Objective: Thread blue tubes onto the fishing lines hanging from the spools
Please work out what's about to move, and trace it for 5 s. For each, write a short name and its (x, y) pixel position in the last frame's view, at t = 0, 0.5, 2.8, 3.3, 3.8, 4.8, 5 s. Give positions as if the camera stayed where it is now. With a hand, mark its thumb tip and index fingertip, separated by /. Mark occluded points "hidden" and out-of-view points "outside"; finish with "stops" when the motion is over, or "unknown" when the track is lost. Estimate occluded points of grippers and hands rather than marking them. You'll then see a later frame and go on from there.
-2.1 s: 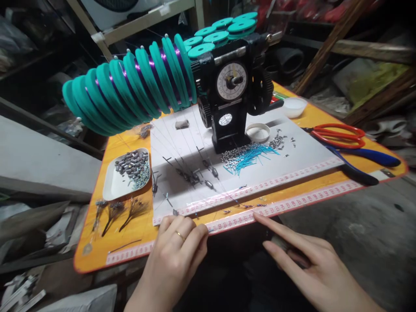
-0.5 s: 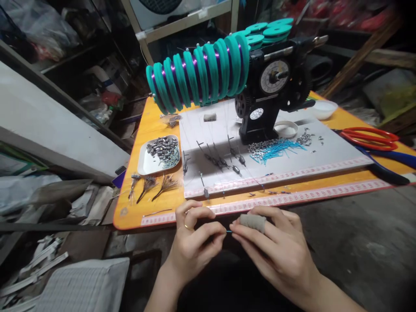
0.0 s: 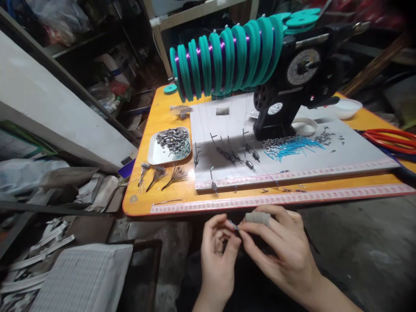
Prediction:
fishing line with sinker: (214, 186) (215, 186) hidden hidden (219, 184) (229, 183) (215, 191)
small blue tube: (236, 227) (235, 226) hidden hidden (230, 219) (247, 218) (251, 221)
left hand: (233, 234)/(225, 220) (232, 232)/(237, 230) unknown
right hand: (246, 226)/(242, 229) (243, 226)/(239, 228) (289, 136)/(292, 129) (394, 123)/(383, 129) (301, 271)/(282, 267) (325, 231)/(322, 215) (318, 233)/(316, 217)

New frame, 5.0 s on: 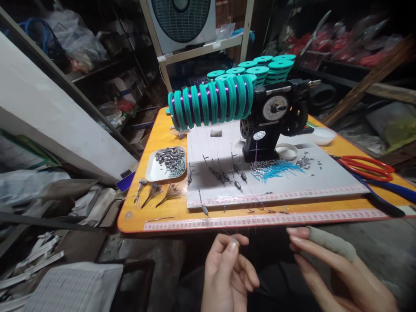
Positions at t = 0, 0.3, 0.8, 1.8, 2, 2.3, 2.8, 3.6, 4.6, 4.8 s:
fishing line with sinker: (205, 210) (220, 202) (240, 199) (231, 203) (216, 200) (226, 199) (229, 212) (242, 198) (244, 205) (225, 217)
small blue tube: (234, 241) (224, 236) (255, 246) (239, 237) (229, 233) (237, 236) hidden hidden hidden hidden
left hand: (236, 239)/(236, 246) (225, 239)/(229, 243) (258, 246)/(248, 257) (235, 241)/(239, 245) (230, 231)/(229, 242) (236, 237)/(235, 245) (233, 246)/(243, 241) (251, 241)/(252, 252) (242, 258)/(253, 266) (232, 249)/(242, 257)
right hand: (298, 255)/(292, 239) (300, 255)/(296, 241) (291, 245)/(276, 235) (250, 224)/(241, 224) (250, 242)/(247, 238) (254, 243)/(242, 242) unknown

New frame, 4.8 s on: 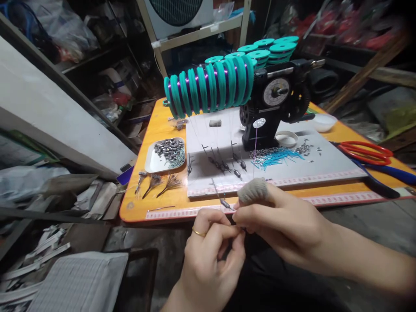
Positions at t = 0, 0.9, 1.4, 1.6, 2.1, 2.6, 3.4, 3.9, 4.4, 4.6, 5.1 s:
fishing line with sinker: (225, 203) (240, 193) (246, 192) (245, 196) (245, 194) (239, 194) (241, 199) (238, 199) (253, 193) (246, 191) (249, 195)
left hand: (232, 232)/(242, 238) (248, 230)/(238, 240) (240, 233)/(249, 237) (244, 238)/(256, 242) (250, 234)/(240, 243) (246, 244)/(259, 243) (250, 238)/(246, 245) (252, 237)/(245, 246) (245, 241)/(255, 242) (249, 243)/(261, 244) (257, 239)/(250, 249)
right hand: (253, 219)/(241, 229) (254, 234)/(260, 252) (252, 215)/(247, 226) (244, 203)/(238, 211) (255, 243)/(255, 249) (246, 207)/(239, 215) (254, 235)/(255, 243) (261, 234)/(261, 241) (257, 222)/(250, 233) (251, 209)/(241, 213) (265, 251)/(265, 255)

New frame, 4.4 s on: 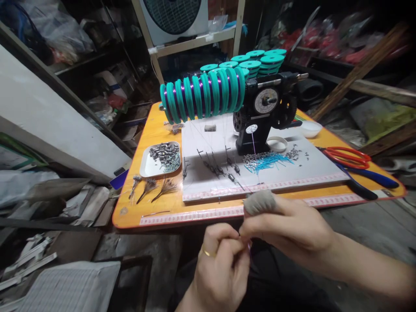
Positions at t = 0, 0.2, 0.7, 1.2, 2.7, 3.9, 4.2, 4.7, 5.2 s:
fishing line with sinker: (246, 197) (239, 194) (242, 199) (241, 196) (238, 204) (228, 198) (227, 198) (229, 191) (231, 195)
small blue tube: hidden hidden hidden hidden (257, 244) hidden hidden (227, 216) (228, 228)
left hand: (239, 245)/(248, 245) (243, 246)/(254, 247) (250, 242)/(244, 252) (244, 241)/(246, 248) (257, 245)/(252, 253) (218, 231)/(223, 234) (221, 231)/(223, 238) (200, 217)/(200, 214) (211, 208)/(213, 208)
right hand: (249, 225)/(243, 236) (244, 212)/(235, 217) (257, 253)/(258, 258) (255, 225)/(249, 231) (259, 254)/(264, 254) (235, 228)/(221, 224) (238, 229)/(227, 228) (240, 216)/(234, 220) (242, 224)/(237, 229)

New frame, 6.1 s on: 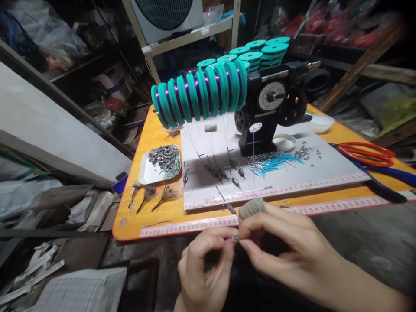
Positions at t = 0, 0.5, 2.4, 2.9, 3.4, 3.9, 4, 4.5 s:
fishing line with sinker: (231, 209) (235, 204) (236, 214) (214, 231) (220, 222) (216, 225) (218, 224) (219, 221)
small blue tube: (235, 238) hidden (246, 261) (230, 264) (216, 267) (229, 249) stops
left hand: (227, 247)/(224, 246) (235, 239)/(235, 236) (239, 256)/(242, 261) (171, 273)/(139, 271) (154, 242)/(159, 238) (216, 256)/(225, 254) stops
right hand: (248, 235)/(243, 241) (243, 241)/(232, 233) (263, 257)/(258, 264) (217, 270)/(211, 285) (228, 260)/(225, 269) (231, 251)/(233, 255) (231, 250)/(233, 255) (235, 254)/(237, 259)

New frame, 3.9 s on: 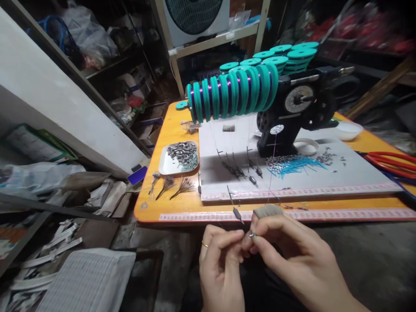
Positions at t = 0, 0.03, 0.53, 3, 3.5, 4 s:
blue-handled cutters: (402, 185) (402, 185) (402, 185) hidden hidden (254, 263)
fishing line with sinker: (237, 213) (239, 212) (240, 210) (236, 216) (231, 210) (212, 206)
small blue tube: (250, 235) (250, 236) (250, 238) (230, 269) (225, 257) (206, 248)
left hand: (235, 242)/(245, 240) (236, 242)/(247, 240) (236, 241)/(247, 242) (218, 279)/(225, 293) (215, 258)/(224, 270) (206, 243)/(212, 253)

